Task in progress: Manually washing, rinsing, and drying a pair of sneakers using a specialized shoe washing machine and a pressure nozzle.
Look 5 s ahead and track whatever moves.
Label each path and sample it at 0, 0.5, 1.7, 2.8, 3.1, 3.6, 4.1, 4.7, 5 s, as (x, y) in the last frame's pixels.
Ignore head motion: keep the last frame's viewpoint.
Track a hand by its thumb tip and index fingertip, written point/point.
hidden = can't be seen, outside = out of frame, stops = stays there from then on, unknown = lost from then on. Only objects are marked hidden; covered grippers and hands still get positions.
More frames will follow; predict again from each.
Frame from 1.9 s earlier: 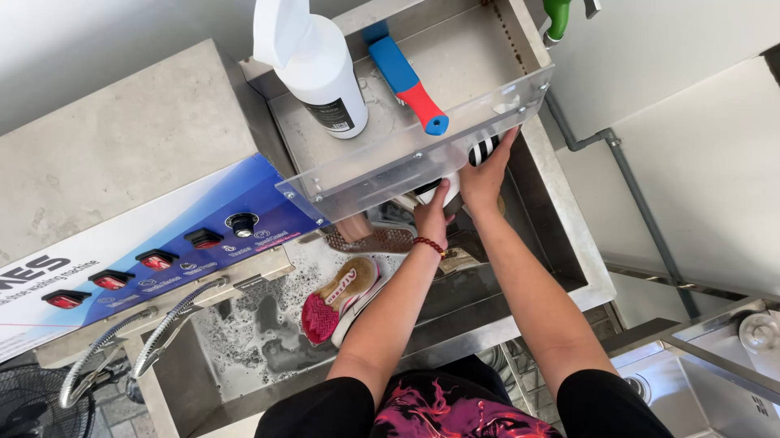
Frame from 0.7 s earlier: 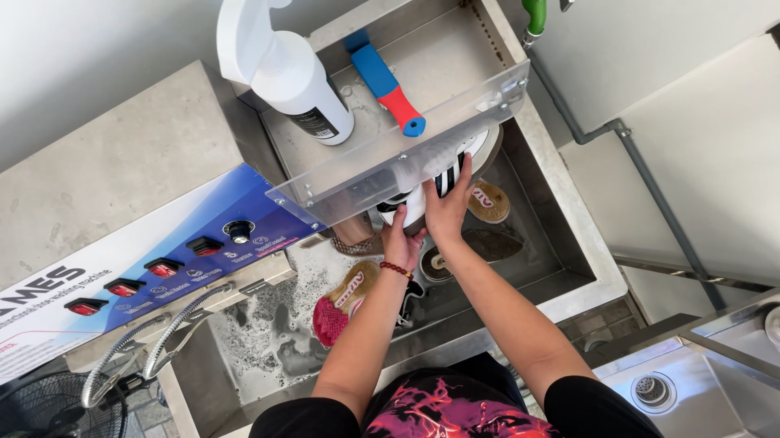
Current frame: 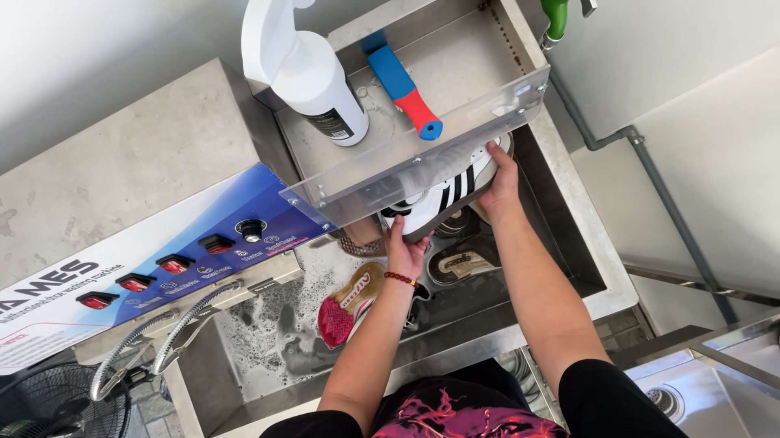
white sneaker with black stripes: (448, 190) (457, 175) (475, 168) (567, 110) (609, 179) (433, 287) (332, 336) (450, 384) (558, 418)
left hand: (398, 216)/(409, 215) (427, 199)/(437, 199) (465, 190)/(466, 184) (404, 299)/(403, 290) (397, 310)/(395, 296) (337, 340)/(339, 325) (294, 363)/(310, 352) (397, 402)/(439, 397) (509, 436)/(540, 427)
right hand: (490, 143)/(478, 133) (507, 108)/(488, 106) (499, 119)/(507, 112) (581, 82)/(614, 75) (683, 159)/(638, 133) (473, 270)/(437, 251) (377, 329)/(323, 300) (525, 420)/(494, 377) outside

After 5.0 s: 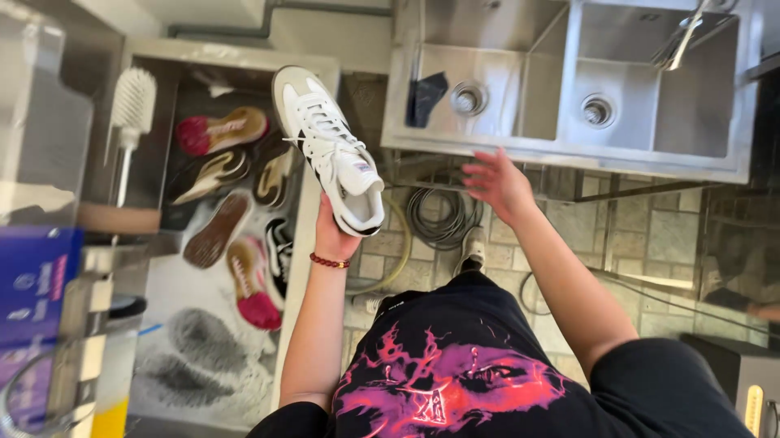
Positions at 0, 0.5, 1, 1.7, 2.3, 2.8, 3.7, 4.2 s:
white sneaker with black stripes: (329, 148) (501, 24) (583, 0) outside (442, 3) (441, 15) (485, 29) (488, 28)
small black cloth: (425, 97) hidden hidden hidden (442, 74) outside hidden hidden
chrome spray nozzle with hose: hidden hidden hidden outside hidden hidden hidden (687, 25)
chrome gooseneck faucet: (678, 43) (678, 43) (678, 43) (678, 43) (678, 43) (678, 43) (730, 11) hidden
left hand: (321, 191)/(345, 170) (496, 70)/(470, 32) (546, 58)/(557, 2) (521, 42)/outside (467, 54)/(421, 40) (467, 57)/(423, 47) (500, 60)/(463, 43) (496, 55)/(463, 50)
right hand: (501, 151)/(475, 155) (658, 185)/(632, 183) (662, 196)/(640, 191) (586, 129)/(588, 129) (428, 104)/(428, 88) outside (698, 17)/(704, 26) outside

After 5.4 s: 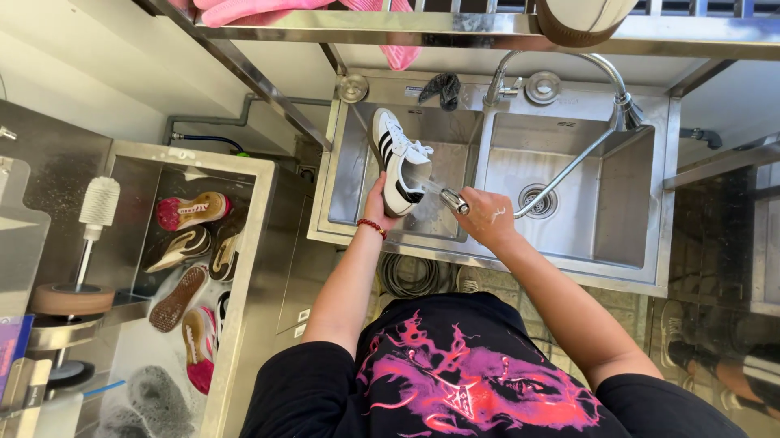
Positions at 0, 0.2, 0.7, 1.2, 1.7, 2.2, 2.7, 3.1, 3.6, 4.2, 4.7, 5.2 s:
white sneaker with black stripes: (397, 161) (397, 160) (398, 171) (402, 171) (416, 175) (417, 179) (410, 168) (406, 150) (400, 140) (408, 135) (404, 137) (412, 147)
chrome spray nozzle with hose: (456, 202) (452, 201) (438, 202) (454, 185) (477, 160) (470, 166) (461, 175) (460, 185) (475, 171) (474, 169) (470, 181) (470, 175)
left hand: (382, 172)/(400, 171) (382, 170)/(399, 169) (380, 174)/(399, 177) (385, 173)/(405, 177) (396, 177)/(424, 181) (396, 178)/(424, 186) (394, 178)/(414, 180) (393, 169)/(398, 158) (398, 167)/(382, 151) (397, 156)/(387, 132) (396, 150)/(386, 135) (405, 165)/(396, 153)
right hand: (456, 210)/(466, 202) (452, 202)/(465, 202) (439, 209)/(453, 206) (449, 190)/(465, 191) (462, 170)/(479, 173) (460, 176)/(475, 177) (451, 188)/(467, 185) (446, 197)/(462, 193) (457, 183)/(461, 181) (448, 182)/(456, 183) (449, 187)/(467, 191) (459, 184)/(470, 187)

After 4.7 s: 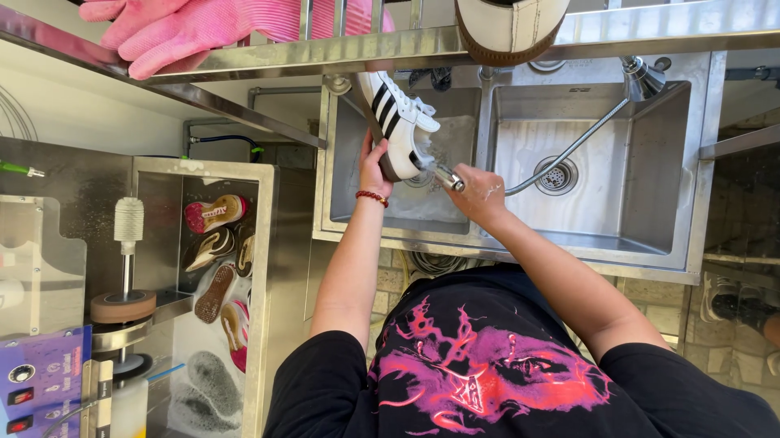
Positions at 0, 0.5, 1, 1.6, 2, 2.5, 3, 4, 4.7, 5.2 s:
white sneaker with black stripes: (394, 124) (406, 132) (405, 136) (411, 139) (413, 142) (413, 145) (408, 145) (414, 151) (413, 141) (410, 143)
chrome spray nozzle with hose: (450, 179) (449, 173) (454, 170) (444, 148) (443, 142) (454, 141) (445, 159) (465, 154) (437, 197) (440, 200)
left hand: (384, 140)/(375, 124) (398, 153)/(391, 139) (399, 163)/(387, 146) (410, 169)/(390, 150) (410, 171)/(391, 151) (408, 181)/(393, 156) (412, 176)/(386, 155) (409, 189)/(389, 163) (413, 169)/(388, 156) (408, 156)/(411, 155)
right hand: (439, 178)/(460, 180) (449, 175)/(461, 177) (453, 174)/(464, 175) (445, 146)/(457, 147) (443, 143)/(456, 144) (451, 148)/(465, 144) (449, 164)/(455, 160) (465, 156)/(481, 157) (444, 198)/(448, 194) (451, 204)/(449, 199)

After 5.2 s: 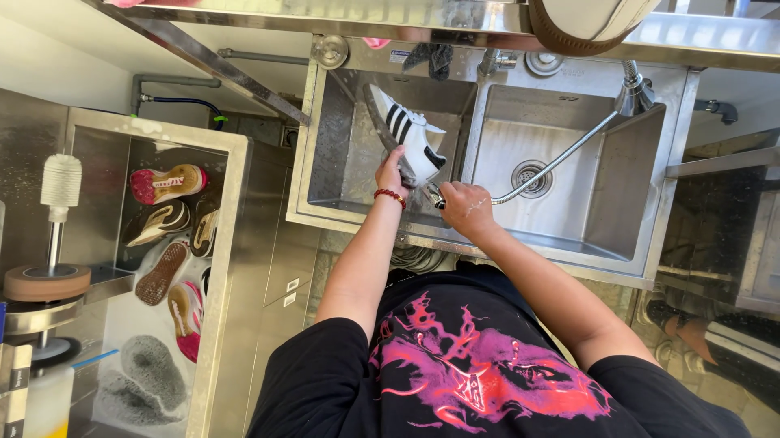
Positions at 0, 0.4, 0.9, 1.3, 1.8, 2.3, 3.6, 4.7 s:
white sneaker with black stripes: (402, 134) (401, 140) (398, 144) (394, 134) (393, 124) (394, 124) (405, 127) (407, 161)
chrome spray nozzle with hose: (435, 196) (450, 175) (452, 160) (454, 167) (457, 162) (566, 185) hidden hidden
left hand: (400, 147)/(401, 146) (387, 149)/(404, 149) (382, 157)/(403, 154) (379, 155)/(389, 146) (382, 151)/(381, 137) (393, 157)/(366, 130) (401, 152)/(382, 128) (386, 171)/(418, 167)
right hand: (445, 201)/(445, 195) (450, 175)/(459, 176) (451, 164)/(462, 166) (454, 168)/(463, 172) (455, 167)/(467, 167) (553, 190)/(568, 178) (571, 153)/(574, 153) (420, 115)/(421, 118)

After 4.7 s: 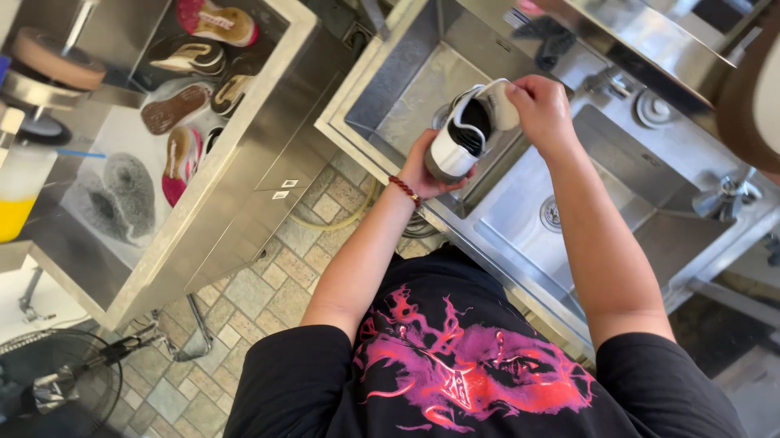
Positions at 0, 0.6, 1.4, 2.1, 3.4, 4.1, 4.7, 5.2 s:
white sneaker with black stripes: (464, 131) (213, 129) (89, 229) (122, 195) (99, 197) (83, 199) (97, 199) (97, 200)
left hand: (438, 129)/(471, 143) (250, 169)/(256, 137) (77, 228)/(72, 218) (98, 193)/(110, 190) (78, 183)/(85, 178) (67, 185)/(75, 181) stops
right hand: (506, 91)/(504, 95) (235, 159)/(233, 159) (66, 206)/(74, 202) (89, 175)/(97, 180) (76, 167)/(75, 167) (59, 173)/(60, 174) (73, 170)/(76, 170) (73, 171)/(71, 170)

